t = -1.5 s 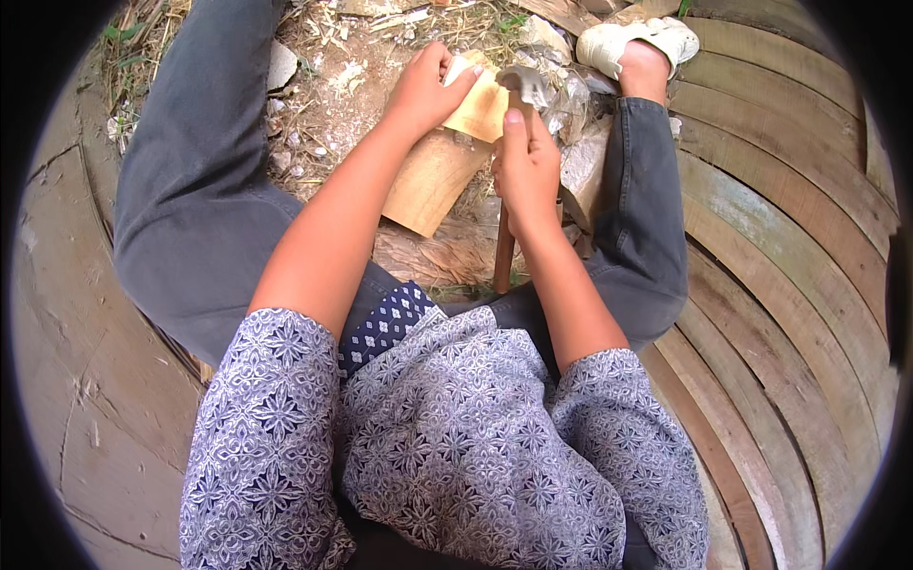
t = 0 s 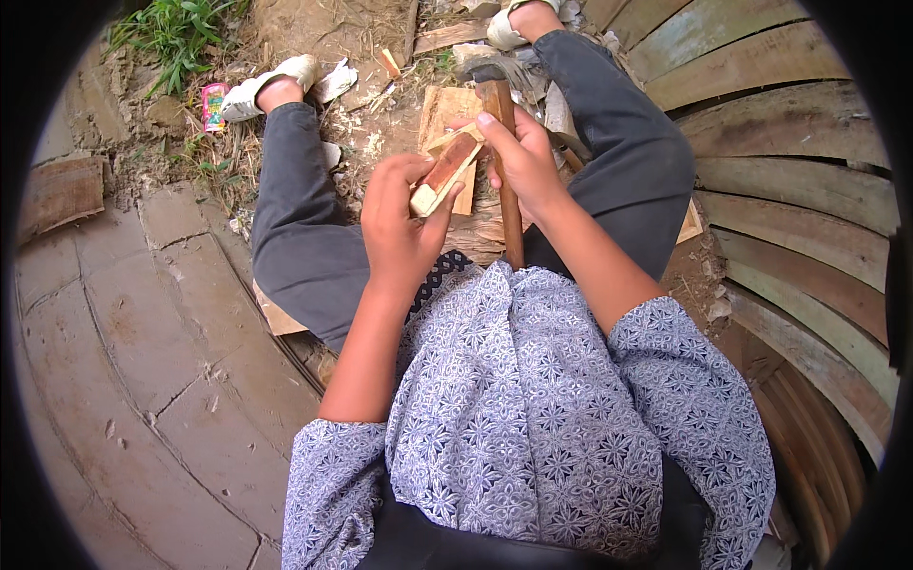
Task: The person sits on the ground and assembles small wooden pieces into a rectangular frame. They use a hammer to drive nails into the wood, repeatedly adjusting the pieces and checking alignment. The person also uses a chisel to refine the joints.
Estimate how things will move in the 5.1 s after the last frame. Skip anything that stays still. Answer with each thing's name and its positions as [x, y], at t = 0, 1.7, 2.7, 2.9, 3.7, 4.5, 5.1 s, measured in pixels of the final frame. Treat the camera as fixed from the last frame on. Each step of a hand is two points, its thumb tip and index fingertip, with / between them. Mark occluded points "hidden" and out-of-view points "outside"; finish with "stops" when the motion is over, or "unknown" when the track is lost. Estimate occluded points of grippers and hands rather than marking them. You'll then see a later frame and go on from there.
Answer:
claw hammer with wooden handle: [506, 164] [509, 163] [487, 166] [488, 166] [496, 167] [492, 162] [497, 191]
small wooden frame assembly: [448, 170] [428, 141] [460, 170] [461, 171] [471, 175] [465, 173] [471, 156]
left hand: [457, 189]/[430, 164] [424, 152]/[421, 151] [471, 187]/[464, 181] [473, 189]/[462, 186] [454, 160]/[461, 167] [450, 167]/[459, 176] [499, 208]/[462, 144]
right hand: [481, 115]/[468, 111] [478, 121]/[481, 125] [457, 148]/[445, 127] [457, 152]/[445, 127] [466, 156]/[456, 129] [459, 156]/[449, 132] [478, 124]/[450, 139]

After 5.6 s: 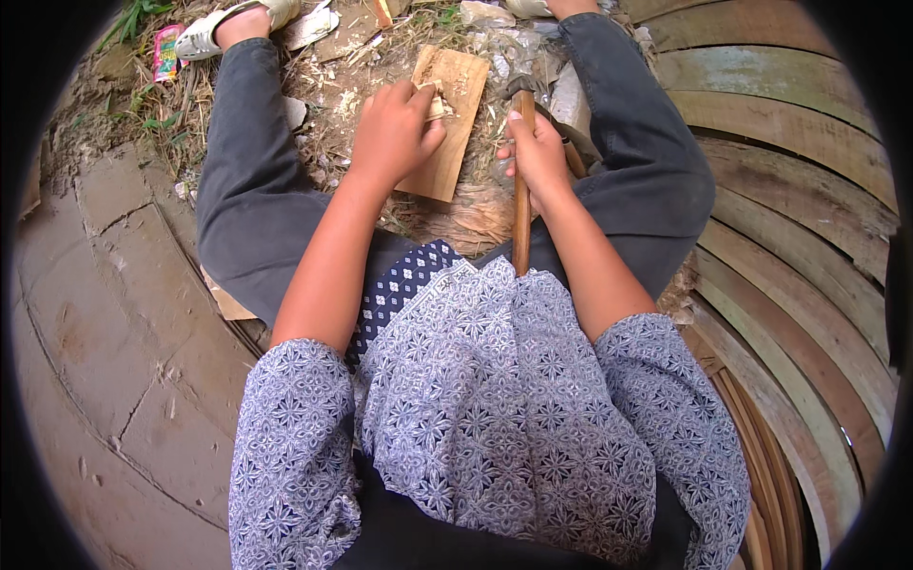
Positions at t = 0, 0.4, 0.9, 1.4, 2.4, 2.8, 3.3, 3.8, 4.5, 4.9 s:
claw hammer with wooden handle: [522, 168] [514, 163] [534, 144] [519, 159] [523, 138] [533, 135] [528, 134] [492, 158] [493, 143] [498, 134]
small wooden frame assembly: [418, 108] [417, 107] [410, 109] [408, 114] [403, 120] [399, 113] [400, 109] [392, 119] stops
left hand: [434, 123]/[431, 88] [424, 121]/[420, 92] [417, 119]/[407, 98] [412, 123]/[402, 103] [394, 124]/[398, 107] [387, 124]/[390, 106] [393, 119]/[392, 100] [381, 124]/[384, 106] stops
right hand: [509, 113]/[504, 120] [499, 111]/[490, 112] [495, 93]/[494, 106] [477, 115]/[479, 115] [474, 98]/[482, 105] [498, 67]/[500, 82] [501, 68]/[494, 81] [448, 113]/[456, 126] [456, 84]/[455, 95] [489, 59]/[481, 74]

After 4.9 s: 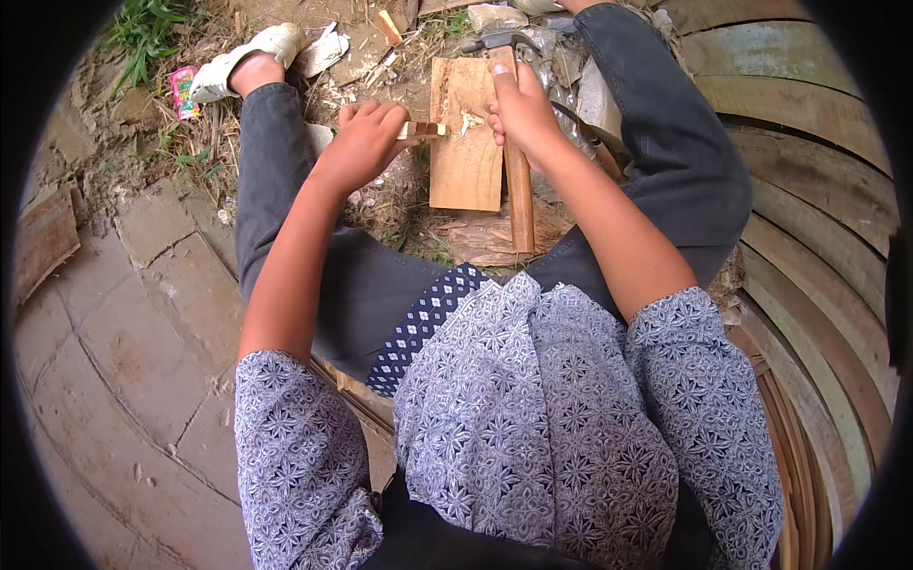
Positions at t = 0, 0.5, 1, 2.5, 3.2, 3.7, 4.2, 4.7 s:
claw hammer with wooden handle: [515, 140] [589, 173] [562, 132] [461, 65] [423, 124] [383, 124] [394, 136] [418, 150]
small wooden frame assembly: [408, 133] [440, 123] [471, 142] [485, 138] [484, 147] [485, 153] [494, 154] [492, 155]
left hand: [402, 142]/[399, 123] [405, 100]/[412, 111] [461, 118]/[441, 132] [496, 104]/[491, 110] [457, 105]/[465, 115] [457, 107]/[468, 113] [466, 109]/[478, 114] [462, 116]/[472, 122]
right hand: [493, 67]/[489, 82] [549, 151]/[536, 138] [545, 159]/[561, 162] [398, 43]/[456, 76] [313, 87]/[342, 98] [323, 110]/[351, 118] [350, 127]/[399, 139] [380, 151]/[436, 162]

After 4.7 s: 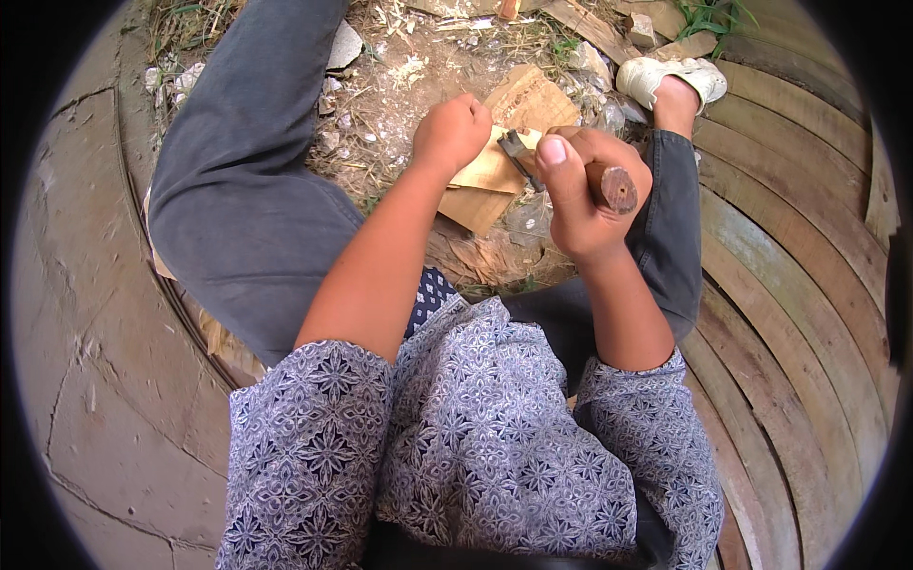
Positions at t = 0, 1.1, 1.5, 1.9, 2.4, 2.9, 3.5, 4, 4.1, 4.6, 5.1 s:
claw hammer with wooden handle: [568, 171] [620, 257] [633, 294] [595, 251] [562, 236] [574, 226] [560, 221] [546, 216] [545, 214] [557, 198] [555, 198]
small wooden frame assembly: [491, 160] [494, 167] [504, 172] [504, 172] [504, 172] [466, 170] [494, 166] stops
small metal nail: hidden hidden [503, 207] [520, 162] [528, 203] [561, 188] [548, 165] [523, 168] [516, 166] [504, 162] [502, 163]
left hand: [479, 107]/[474, 115] [486, 136]/[491, 110] [498, 202]/[509, 190] [502, 166]/[515, 135] [520, 208]/[517, 188] [454, 166]/[445, 139] [462, 168]/[479, 144] [476, 175]/[484, 151] [475, 174]/[483, 150] [479, 175]/[487, 153] [484, 173]/[486, 146]
right hand: [531, 138]/[564, 187] [651, 285]/[639, 300] [665, 305]/[647, 322] [576, 229]/[565, 229] [534, 214]/[528, 206] [571, 195]/[559, 183] [556, 166]/[553, 147] [530, 164]/[520, 149] [527, 160]/[516, 146] [516, 154]/[512, 147] [510, 154]/[506, 148]

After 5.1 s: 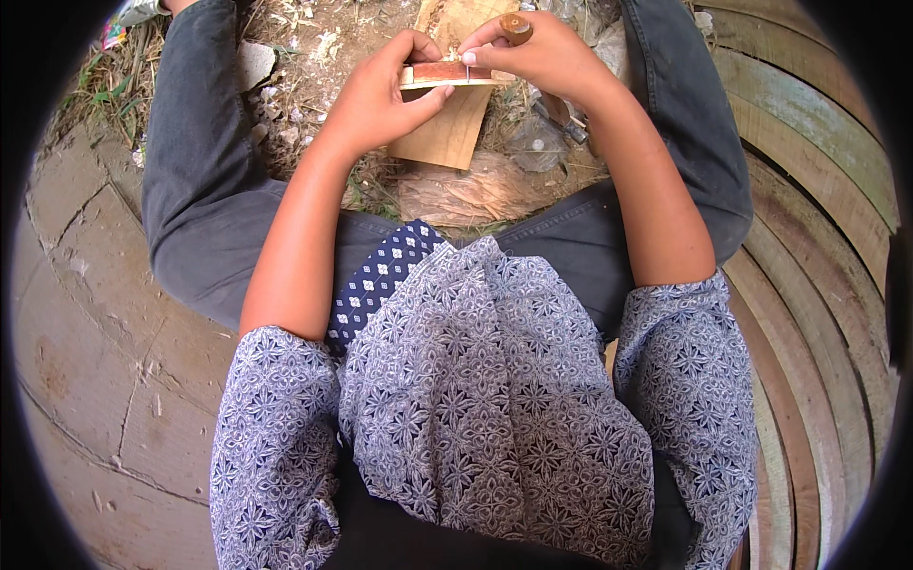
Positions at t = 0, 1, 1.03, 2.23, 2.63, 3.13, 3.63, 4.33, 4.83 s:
claw hammer with wooden handle: [546, 90] [540, 93] [539, 93] [540, 98] [549, 95] [562, 93] [563, 109] [518, 88] [511, 86]
small wooden frame assembly: [452, 76] [448, 76] [448, 76] [444, 76] [453, 95] [435, 117] [415, 83] [392, 100] [382, 94]
small metal nail: [468, 71] [465, 83] [464, 83] [466, 77] [476, 68] [492, 44] [481, 29] [469, 11] hidden
left hand: [446, 88]/[437, 61] [456, 97]/[434, 60] [455, 97]/[434, 61] [439, 81]/[451, 61] [438, 105]/[458, 72] [422, 133]/[440, 110] [410, 108]/[404, 86] [390, 116]/[391, 96] [376, 103]/[360, 98]
right hand: [471, 59]/[469, 54] [465, 67]/[467, 65] [465, 68]/[466, 65] [469, 64]/[467, 61] [485, 60]/[488, 62] [509, 44]/[512, 48] [558, 43]/[556, 48] [487, 18]/[486, 22] [483, 12]/[483, 13]

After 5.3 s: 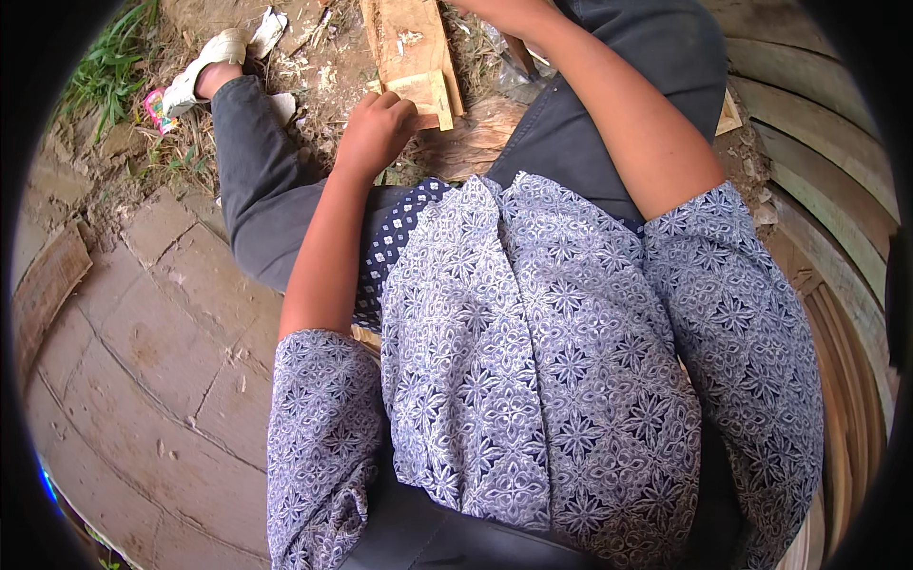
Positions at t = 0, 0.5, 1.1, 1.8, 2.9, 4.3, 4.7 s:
claw hammer with wooden handle: [516, 51] [518, 47] [460, 47] [466, 60] [464, 60] hidden hidden
small wooden frame assembly: [415, 103] [419, 100] [424, 93] [439, 62] [452, 50] [433, 54] [436, 53]
left hand: [413, 126]/[409, 114] [421, 134]/[413, 121] [430, 123]/[421, 108] [443, 97]/[403, 41] [460, 75]/[415, 29] [449, 87]/[441, 64] [414, 88]/[396, 82]
right hand: outside outside [432, 65]/[444, 60] [468, 80]/[466, 63] [469, 80]/[467, 63] [470, 53]/[477, 45] [475, 72]/[495, 55]

